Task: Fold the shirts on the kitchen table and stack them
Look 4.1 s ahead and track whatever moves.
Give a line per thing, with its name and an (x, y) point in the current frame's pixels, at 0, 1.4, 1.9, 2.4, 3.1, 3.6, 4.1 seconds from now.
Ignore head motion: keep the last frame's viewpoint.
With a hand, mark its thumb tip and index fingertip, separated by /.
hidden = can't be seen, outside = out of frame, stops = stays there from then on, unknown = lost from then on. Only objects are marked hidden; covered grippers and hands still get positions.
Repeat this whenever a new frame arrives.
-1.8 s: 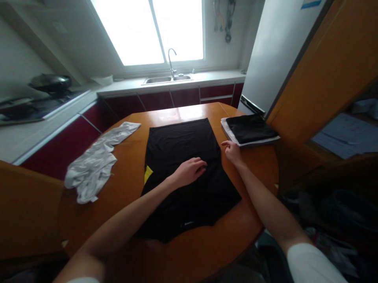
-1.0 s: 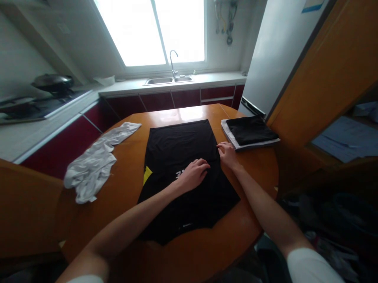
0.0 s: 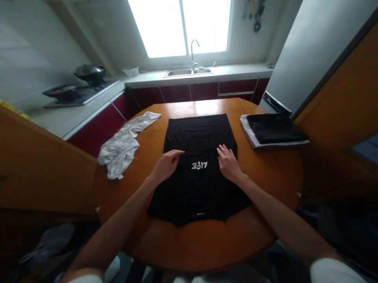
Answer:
left hand: (180, 155)/(186, 153) (187, 165)/(189, 154) (187, 165)/(188, 155) (187, 165)/(188, 155) (183, 160)/(184, 150) (179, 162)/(181, 161) (179, 161)/(181, 159)
right hand: (220, 158)/(216, 148) (218, 167)/(220, 171) (217, 167)/(219, 171) (218, 157)/(223, 147) (215, 160)/(220, 150) stops

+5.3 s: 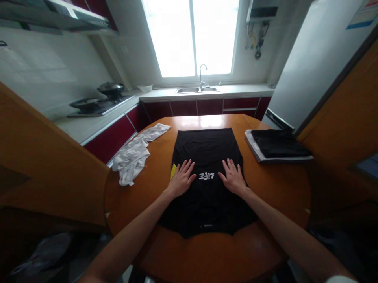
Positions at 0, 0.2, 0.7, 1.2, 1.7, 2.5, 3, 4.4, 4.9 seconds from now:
black T-shirt with yellow and white print: (206, 178) (206, 178) (206, 178) (206, 178) (206, 178) (207, 180) (208, 189) (206, 167) (207, 167)
left hand: (195, 174)/(196, 163) (194, 176)/(195, 163) (191, 219)/(196, 198) (186, 238)/(198, 223) (162, 219)/(181, 211) (157, 224)/(166, 224) (153, 238)/(162, 240) (175, 165)/(176, 165) (174, 166)/(176, 166)
right hand: (220, 172)/(224, 161) (223, 170)/(226, 159) (228, 203)/(225, 187) (233, 232)/(226, 204) (251, 217)/(233, 209) (259, 215)/(247, 213) (267, 227)/(255, 226) (236, 155)/(235, 157) (235, 157)/(234, 159)

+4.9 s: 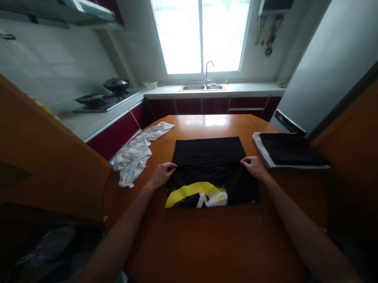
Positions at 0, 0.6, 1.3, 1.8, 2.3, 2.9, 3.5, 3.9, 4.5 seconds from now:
left hand: (176, 168)/(178, 168) (170, 168)/(169, 169) (169, 204)/(168, 207) (166, 209)/(164, 215) (207, 182)/(208, 171) (208, 183)/(208, 170) (195, 172)/(192, 162) (211, 188)/(213, 175) (200, 182)/(199, 170)
right hand: (241, 162)/(240, 163) (245, 162)/(244, 159) (255, 192)/(256, 198) (259, 198)/(259, 204) (212, 184)/(215, 171) (217, 177)/(220, 164) (233, 166)/(237, 158) (214, 184)/(213, 172) (222, 178)/(225, 166)

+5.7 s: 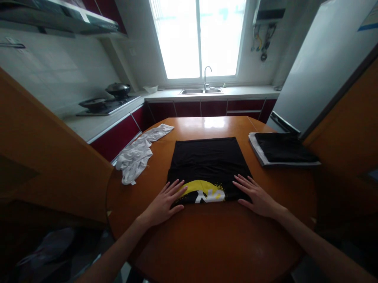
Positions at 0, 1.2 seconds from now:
left hand: (182, 206)/(188, 189) (167, 204)/(173, 203)
right hand: (240, 200)/(232, 183) (257, 201)/(249, 198)

